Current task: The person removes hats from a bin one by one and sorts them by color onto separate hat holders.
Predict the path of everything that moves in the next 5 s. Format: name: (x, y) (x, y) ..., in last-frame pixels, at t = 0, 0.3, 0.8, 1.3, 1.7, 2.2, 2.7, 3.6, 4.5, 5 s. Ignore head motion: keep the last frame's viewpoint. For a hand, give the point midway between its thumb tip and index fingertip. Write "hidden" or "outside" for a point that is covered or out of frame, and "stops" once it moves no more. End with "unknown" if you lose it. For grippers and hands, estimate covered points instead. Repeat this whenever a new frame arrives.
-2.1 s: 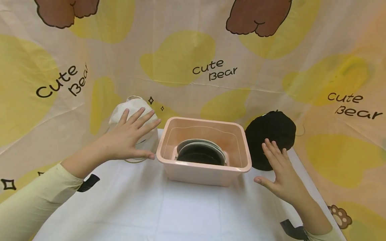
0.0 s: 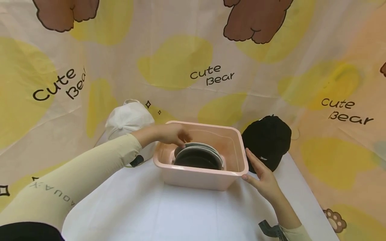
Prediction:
white Colorado baseball cap: (197, 143) (197, 142) (198, 139) (198, 131) (196, 125) (191, 108) (185, 97) (157, 85) (131, 99) (126, 111)
left hand: (186, 145) (185, 144) (187, 134) (186, 120) (179, 108) (164, 92) (149, 88) (119, 88) (98, 115) (94, 132)

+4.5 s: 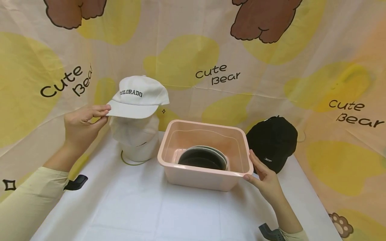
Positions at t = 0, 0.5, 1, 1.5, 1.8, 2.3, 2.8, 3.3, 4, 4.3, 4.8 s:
white Colorado baseball cap: (138, 97) (132, 110) (133, 119) (133, 129) (133, 133) (134, 133) (134, 121) stops
left hand: (105, 112) (100, 130) (102, 143) (104, 155) (106, 159) (111, 159) (122, 145) (159, 125) (199, 133) (201, 138) (200, 144)

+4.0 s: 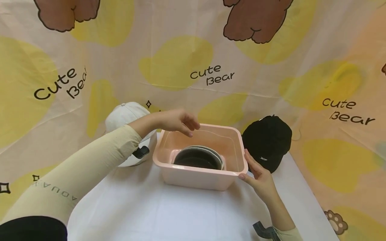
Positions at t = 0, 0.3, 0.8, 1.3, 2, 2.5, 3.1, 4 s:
white Colorado baseball cap: (199, 147) (199, 147) (199, 147) (199, 147) (200, 146) (200, 145) (195, 137) (196, 121)
left hand: (193, 133) (195, 138) (195, 144) (196, 145) (195, 146) (194, 144) (190, 129) (179, 107)

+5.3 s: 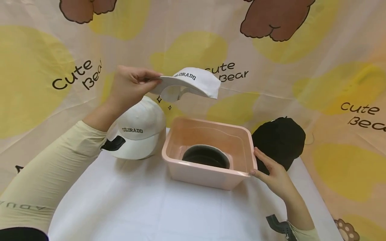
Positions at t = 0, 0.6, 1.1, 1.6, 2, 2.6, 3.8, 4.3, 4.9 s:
white Colorado baseball cap: (188, 83) (173, 76) (169, 73) (168, 71) (169, 71) (161, 70) (142, 93) (139, 105) (137, 113)
left hand: (158, 80) (142, 74) (136, 70) (135, 70) (135, 72) (126, 70) (115, 113) (117, 129) (115, 138)
right hand: (249, 160) (233, 126) (213, 97) (194, 86) (185, 83) (182, 82) (168, 96) (167, 103) (169, 109)

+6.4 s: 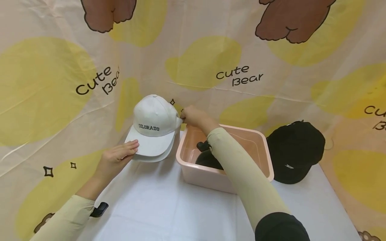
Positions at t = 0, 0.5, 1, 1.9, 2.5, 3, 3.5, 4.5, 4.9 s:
white Colorado baseball cap: (153, 125) (157, 132) (160, 134) (173, 131) stops
left hand: (135, 153) (135, 158) (134, 159) (140, 158) (149, 152) (168, 146) (193, 138) (216, 146) (214, 147)
right hand: (180, 122) (182, 116) (200, 111) (243, 131) (260, 155) (265, 166) (264, 170) stops

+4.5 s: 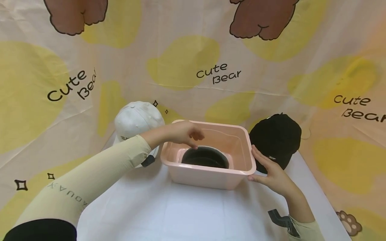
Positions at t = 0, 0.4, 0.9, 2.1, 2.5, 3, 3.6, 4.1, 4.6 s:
white Colorado baseball cap: (206, 148) (204, 146) (206, 144) (207, 135) (208, 133) (210, 127) (206, 118) (190, 97) (176, 88)
left hand: (198, 144) (197, 145) (200, 140) (195, 115) (192, 109) (187, 103) (174, 96) (153, 85) (138, 78)

